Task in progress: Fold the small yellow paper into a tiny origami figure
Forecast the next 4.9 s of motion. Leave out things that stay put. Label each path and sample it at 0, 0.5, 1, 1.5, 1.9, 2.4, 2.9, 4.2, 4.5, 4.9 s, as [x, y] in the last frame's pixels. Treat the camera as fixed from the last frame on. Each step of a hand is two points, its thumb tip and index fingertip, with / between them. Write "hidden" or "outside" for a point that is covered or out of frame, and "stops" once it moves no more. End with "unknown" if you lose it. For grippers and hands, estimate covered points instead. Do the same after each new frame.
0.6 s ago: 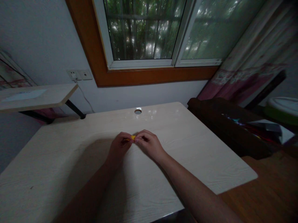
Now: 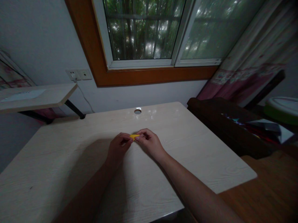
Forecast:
small yellow folded paper: [134, 136] [134, 137] [134, 140] [135, 140] [135, 139] [134, 139] [134, 138] [135, 142] stops
left hand: [132, 140]/[131, 140] [133, 140]/[131, 141] [132, 139]/[129, 138] [135, 141]/[131, 141] [136, 143]/[131, 142] [136, 142]/[135, 142] [135, 140]/[134, 141] [136, 140]/[136, 144] stops

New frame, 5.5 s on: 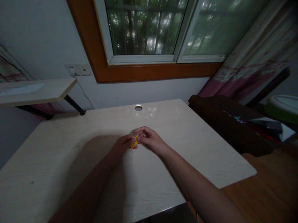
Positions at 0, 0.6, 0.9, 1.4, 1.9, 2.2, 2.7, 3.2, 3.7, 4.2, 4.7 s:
small yellow folded paper: [136, 142] [135, 134] [134, 133] [134, 134] [134, 134] [134, 134] [133, 134] [134, 137] [134, 136] [134, 135] [134, 134]
left hand: [137, 139]/[137, 145] [133, 135]/[130, 131] [133, 136]/[133, 134] [132, 135]/[134, 135] [132, 135]/[134, 136] [132, 135]/[133, 135] [133, 135]/[131, 131] [133, 137]/[134, 137] [134, 138]/[134, 137] [133, 136]/[132, 135] [133, 136]/[131, 135]
right hand: [138, 139]/[136, 133] [139, 134]/[140, 130] [139, 133]/[140, 131] [138, 135]/[138, 135] stops

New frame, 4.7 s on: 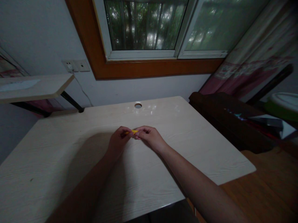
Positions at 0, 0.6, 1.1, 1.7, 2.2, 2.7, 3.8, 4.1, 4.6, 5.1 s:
small yellow folded paper: [134, 131] [134, 132] [134, 135] [134, 134] [135, 135] [135, 136] [135, 135] [135, 135] stops
left hand: [132, 133]/[131, 132] [133, 133]/[131, 132] [134, 134]/[130, 133] [133, 134]/[131, 132] [135, 135]/[131, 133] [134, 135]/[132, 134] [136, 135]/[134, 134] [136, 135]/[135, 135] [137, 135]/[135, 136] [136, 134]/[137, 137]

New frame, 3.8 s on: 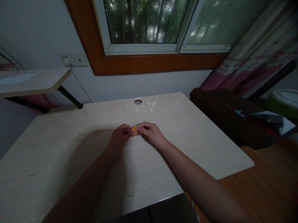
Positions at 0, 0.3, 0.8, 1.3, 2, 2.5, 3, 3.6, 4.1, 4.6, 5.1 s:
left hand: [136, 131]/[133, 130] [136, 131]/[134, 131] [136, 131]/[135, 132] [136, 130]/[137, 133] [137, 132]/[138, 133] [136, 130]/[138, 133] [137, 131]/[138, 134] [136, 132]/[138, 136] [139, 134]/[138, 136] [137, 133]/[137, 135] [135, 130]/[137, 133]

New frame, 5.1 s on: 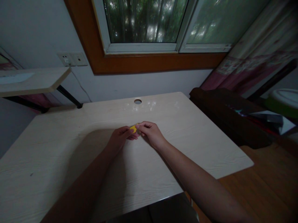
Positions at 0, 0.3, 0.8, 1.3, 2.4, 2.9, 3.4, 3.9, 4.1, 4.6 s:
left hand: [134, 129]/[136, 133] [135, 130]/[136, 133] [135, 131]/[137, 134] [133, 128]/[136, 133] [134, 129]/[136, 132] [133, 129]/[133, 129] [133, 129]/[134, 131] [133, 130]/[133, 133] [133, 130]/[133, 133] [127, 126]/[131, 128]

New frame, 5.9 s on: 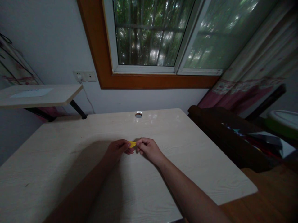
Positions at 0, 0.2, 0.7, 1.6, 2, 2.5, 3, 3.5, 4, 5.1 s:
small yellow folded paper: [132, 144] [131, 141] [132, 142] [128, 141] [128, 141] [133, 148] [135, 145] [133, 141] [135, 140] [136, 139]
left hand: [131, 144]/[132, 146] [128, 141]/[130, 144] [130, 142]/[133, 144] [129, 140]/[125, 133] [128, 139]/[122, 129] [133, 145]/[127, 132] [134, 145]/[133, 149] [133, 143]/[133, 148] [131, 142]/[130, 138] [132, 146]/[132, 145]
right hand: [136, 144]/[136, 147] [141, 137]/[136, 141] [137, 142]/[135, 143] [133, 149]/[131, 148] [134, 149]/[131, 151] [136, 143]/[135, 139] [137, 141]/[139, 137] [138, 142]/[137, 139] [136, 144]/[135, 143] [137, 143]/[136, 143]

